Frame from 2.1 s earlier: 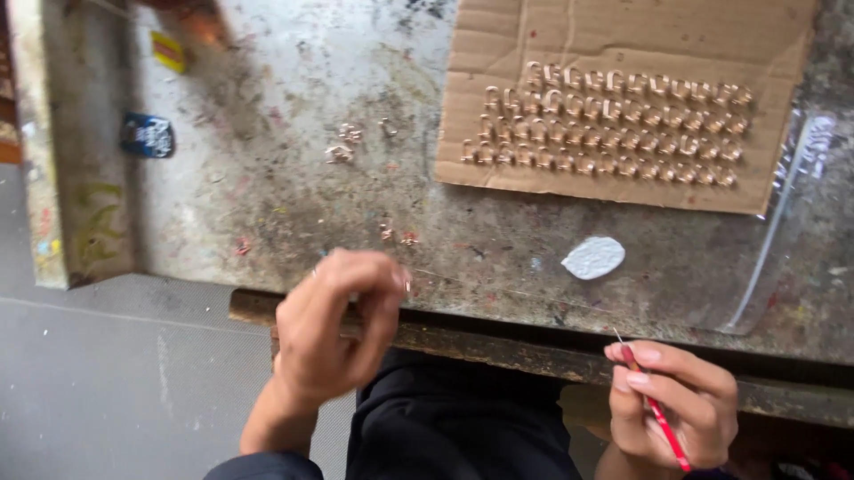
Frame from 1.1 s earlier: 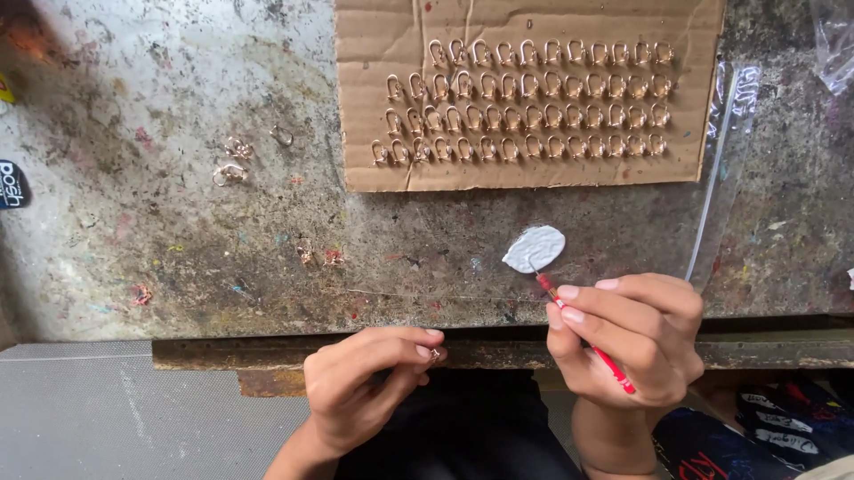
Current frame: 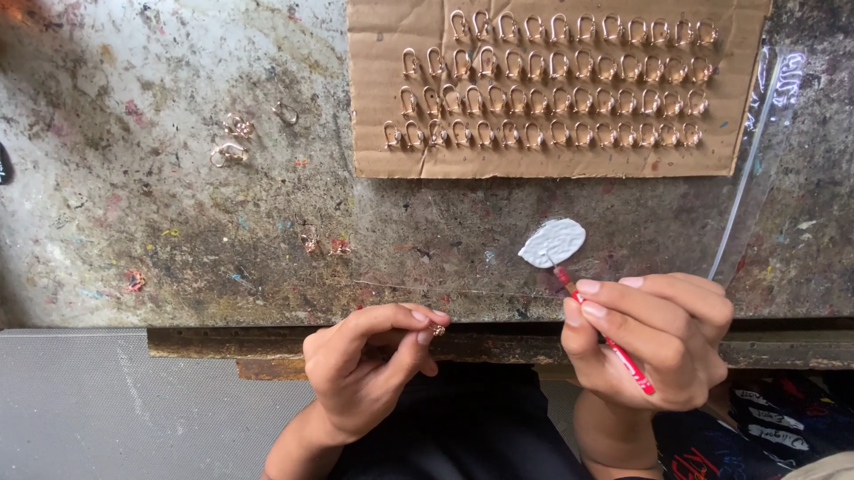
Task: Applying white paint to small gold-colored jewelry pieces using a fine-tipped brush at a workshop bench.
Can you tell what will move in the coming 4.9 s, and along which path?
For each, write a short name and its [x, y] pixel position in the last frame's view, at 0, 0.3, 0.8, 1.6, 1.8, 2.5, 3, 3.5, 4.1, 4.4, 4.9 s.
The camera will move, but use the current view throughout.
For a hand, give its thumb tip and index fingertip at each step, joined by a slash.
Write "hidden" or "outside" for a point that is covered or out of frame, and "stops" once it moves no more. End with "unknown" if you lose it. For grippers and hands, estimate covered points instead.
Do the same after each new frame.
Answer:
red fine-tipped brush: [603, 332] [605, 333] [606, 383] [507, 382] stops
right hand: [578, 306]/[590, 317] [578, 304]/[588, 316] [566, 360]/[592, 358] [458, 355]/[475, 356] stops

